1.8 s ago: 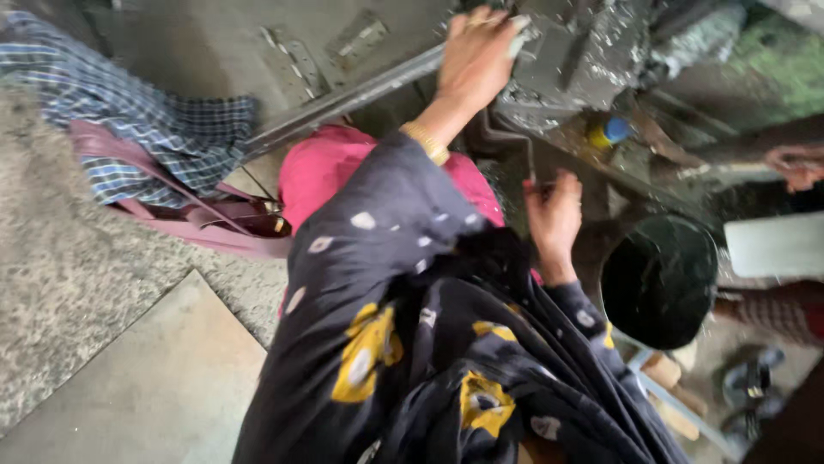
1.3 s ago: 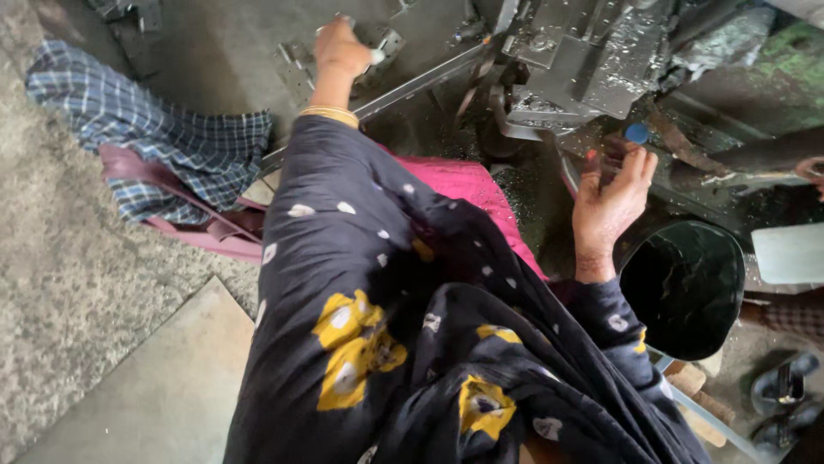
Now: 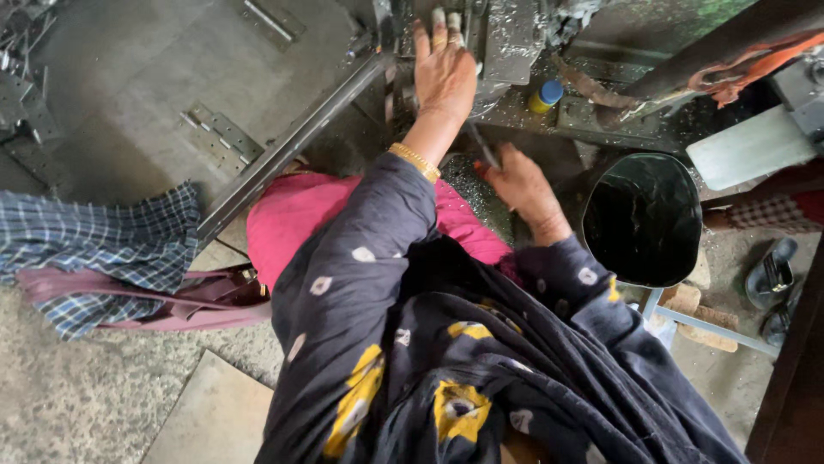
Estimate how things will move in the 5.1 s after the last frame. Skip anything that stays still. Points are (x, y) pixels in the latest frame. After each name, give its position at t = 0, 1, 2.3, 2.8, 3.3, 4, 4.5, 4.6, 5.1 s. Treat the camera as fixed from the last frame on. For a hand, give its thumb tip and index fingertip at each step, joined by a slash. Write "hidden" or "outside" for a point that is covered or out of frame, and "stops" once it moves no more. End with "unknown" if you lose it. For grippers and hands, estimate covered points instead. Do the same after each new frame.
bent metal lever handle: (482, 144) (474, 159) (489, 137) (481, 167) (472, 168) (474, 150) (473, 166) (482, 153) (487, 148)
left hand: (469, 57)/(455, 30) (456, 43)/(455, 10) (474, 83)/(457, 51) (461, 60)/(455, 31) (461, 70)/(453, 48) (456, 44)/(453, 23) (459, 31)/(459, 5) (461, 31)/(460, 7) (378, 39)/(366, 28)
right hand: (480, 175)/(495, 168) (479, 176)/(497, 178) (501, 135)/(521, 111) (478, 179)/(498, 174) (477, 183)/(494, 186) (478, 180)/(493, 181) (476, 184)/(495, 183) (476, 182)/(496, 179) (522, 128)/(533, 117)

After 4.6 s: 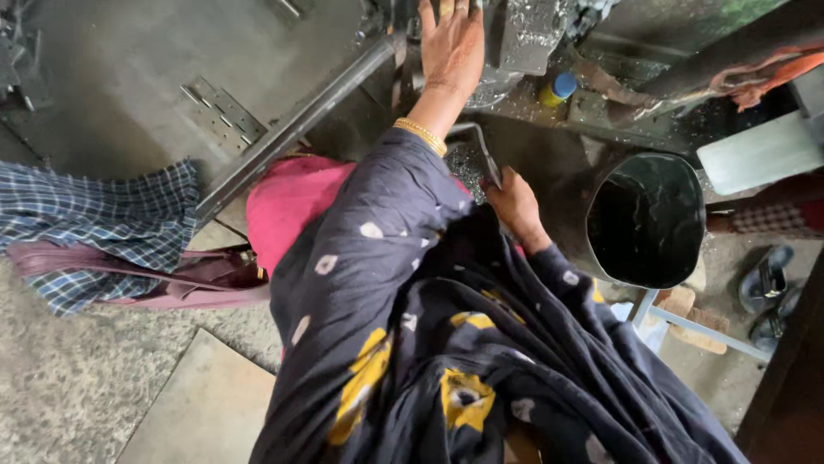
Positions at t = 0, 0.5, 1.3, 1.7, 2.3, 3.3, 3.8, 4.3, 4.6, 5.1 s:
bent metal lever handle: (488, 155) (498, 150) (491, 136) (490, 137) (513, 134) (490, 140) (474, 167) (488, 170) (477, 163) (479, 161)
steel hinge: hidden hidden (237, 39) (251, 51) stops
steel hinge: (291, 6) (291, 6) (291, 6) (320, 51) (666, 97) (448, 30) hidden hidden hidden hidden
left hand: (471, 31)/(471, 7) (387, 37)/(375, 25) (303, 69)/(285, 59) (314, 76)/(283, 77) (499, 102)/(503, 89) (467, 86)/(449, 52) (462, 59)/(455, 34) (466, 58)/(463, 29) (461, 33)/(457, 4) (458, 37)/(456, 15)
right hand: (482, 183)/(502, 181) (533, 131)/(545, 120) (515, 129)/(531, 115) (502, 137)/(519, 126) (498, 153)/(539, 104) (507, 136)/(518, 115) (479, 185)/(496, 183) (481, 188)/(490, 189) (479, 176)/(494, 173) (475, 179)/(490, 179)

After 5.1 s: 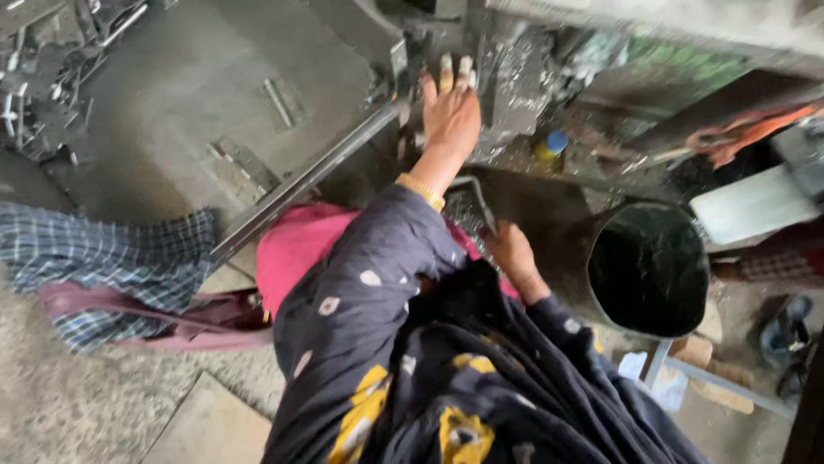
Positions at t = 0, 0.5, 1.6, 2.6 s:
bent metal lever handle: (484, 206) (475, 206) (489, 190) (482, 200)
left hand: (463, 99)/(461, 80) (464, 103)/(459, 80) (478, 127)/(463, 94) (461, 110)/(460, 93)
right hand: (480, 223)/(495, 223) (478, 227)/(500, 217) (506, 188)/(517, 175) (481, 224)/(493, 215)

